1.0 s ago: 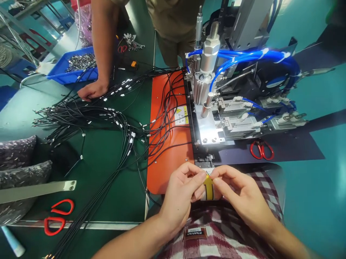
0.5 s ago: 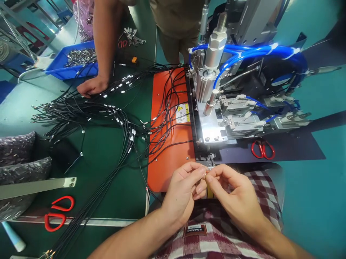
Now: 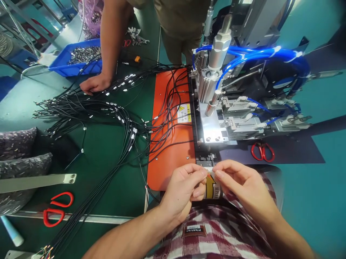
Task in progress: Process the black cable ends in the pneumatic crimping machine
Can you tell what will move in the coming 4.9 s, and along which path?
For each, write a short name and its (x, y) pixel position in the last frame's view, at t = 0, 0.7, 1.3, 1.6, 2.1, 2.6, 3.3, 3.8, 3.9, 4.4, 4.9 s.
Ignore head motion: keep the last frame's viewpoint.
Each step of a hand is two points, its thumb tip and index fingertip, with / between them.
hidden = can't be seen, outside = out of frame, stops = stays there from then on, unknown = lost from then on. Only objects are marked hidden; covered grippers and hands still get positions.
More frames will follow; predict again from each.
left hand: (211, 171)/(204, 176) (222, 185)/(217, 190) (217, 178)/(210, 183) (216, 176)/(208, 182) (220, 182)/(215, 188) (221, 180)/(213, 186) (216, 176)/(210, 182) (217, 179)/(211, 184) stops
right hand: (215, 172)/(214, 175) (219, 177)/(221, 187) (226, 186)/(222, 186) (222, 183)/(218, 186) (222, 179)/(222, 187) (218, 180)/(217, 186) (217, 179)/(217, 189) (220, 185)/(219, 190) (220, 185)/(219, 190) (220, 181)/(219, 187) (219, 177)/(218, 184)

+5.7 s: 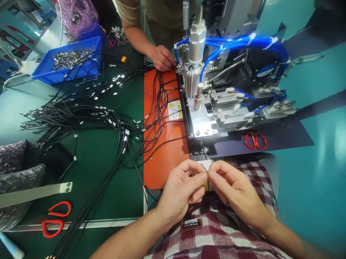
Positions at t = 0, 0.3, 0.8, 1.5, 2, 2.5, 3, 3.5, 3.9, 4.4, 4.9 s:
left hand: (209, 173)/(202, 174) (205, 170)/(199, 175) (207, 170)/(203, 175) (213, 178)/(207, 183) (207, 171)/(201, 177) (207, 170)/(204, 177) (210, 173)/(205, 178) (203, 171)/(201, 176) (208, 173)/(204, 178) (208, 174)/(205, 179) (214, 174)/(207, 177)
right hand: (209, 172)/(212, 183) (210, 172)/(212, 182) (210, 174)/(212, 185) (208, 173)/(215, 182) (209, 170)/(209, 176) (210, 173)/(211, 181) (209, 173)/(211, 181) (207, 169)/(206, 172) (206, 171)/(210, 180) (208, 173)/(209, 180) (209, 173)/(215, 183)

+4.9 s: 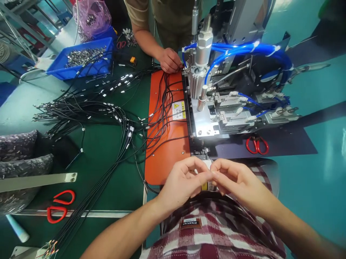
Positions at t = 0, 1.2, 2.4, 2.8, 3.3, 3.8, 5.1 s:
left hand: (213, 171)/(207, 174) (198, 154)/(205, 149) stops
right hand: (208, 170)/(214, 181) (208, 147)/(211, 153) (209, 146)/(212, 152) (209, 146)/(212, 152) (210, 147)/(212, 153) (208, 146)/(212, 154) (212, 148)/(211, 152)

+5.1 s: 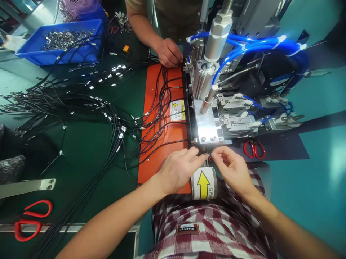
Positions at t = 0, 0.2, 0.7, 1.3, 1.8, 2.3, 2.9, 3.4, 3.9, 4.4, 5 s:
black cable: (125, 160) (125, 160) (125, 161) (125, 162) (125, 161) (125, 161) (126, 160) (127, 159) (127, 158) (125, 163) (124, 168)
left hand: (200, 162)/(204, 157) (200, 162)/(202, 157) (199, 162)/(201, 158) (200, 161)/(201, 158) (199, 162)/(201, 158) (199, 162)/(201, 158) (200, 160)/(202, 156) (198, 167)/(206, 159) (200, 165)/(206, 155) (197, 164)/(207, 157) (183, 177)/(187, 160)

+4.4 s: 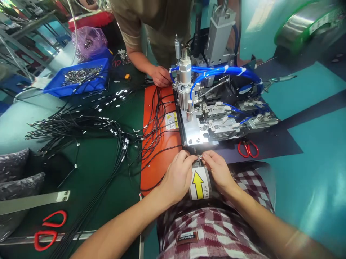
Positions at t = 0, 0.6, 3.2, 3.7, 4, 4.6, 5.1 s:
black cable: (129, 167) (129, 170) hidden (142, 161) stops
black cable: hidden hidden (102, 197) (117, 177) (122, 183) (124, 176) (123, 175)
left hand: (190, 165)/(199, 159) (179, 178)/(182, 163) (85, 232)/(103, 216) (158, 189)/(162, 186) (181, 192)/(186, 190) (200, 179)/(205, 184) (199, 178)/(203, 184)

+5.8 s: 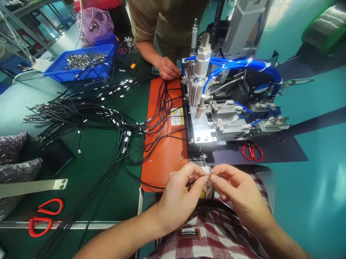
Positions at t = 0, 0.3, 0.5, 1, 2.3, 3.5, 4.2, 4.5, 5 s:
left hand: (207, 178)/(207, 182) (207, 177)/(206, 181) (206, 176)/(205, 180) (206, 174)/(203, 178) (207, 175)/(202, 179) (203, 168)/(203, 177) (207, 173)/(203, 178) (208, 182)/(208, 183) (211, 182)/(207, 184)
right hand: (210, 176)/(210, 177) (211, 174)/(208, 176) (208, 173)/(205, 176) (210, 174)/(208, 171) (207, 174)/(208, 175) (203, 175)/(206, 185) (211, 177)/(210, 178) (213, 179)/(211, 184) (209, 171)/(213, 183)

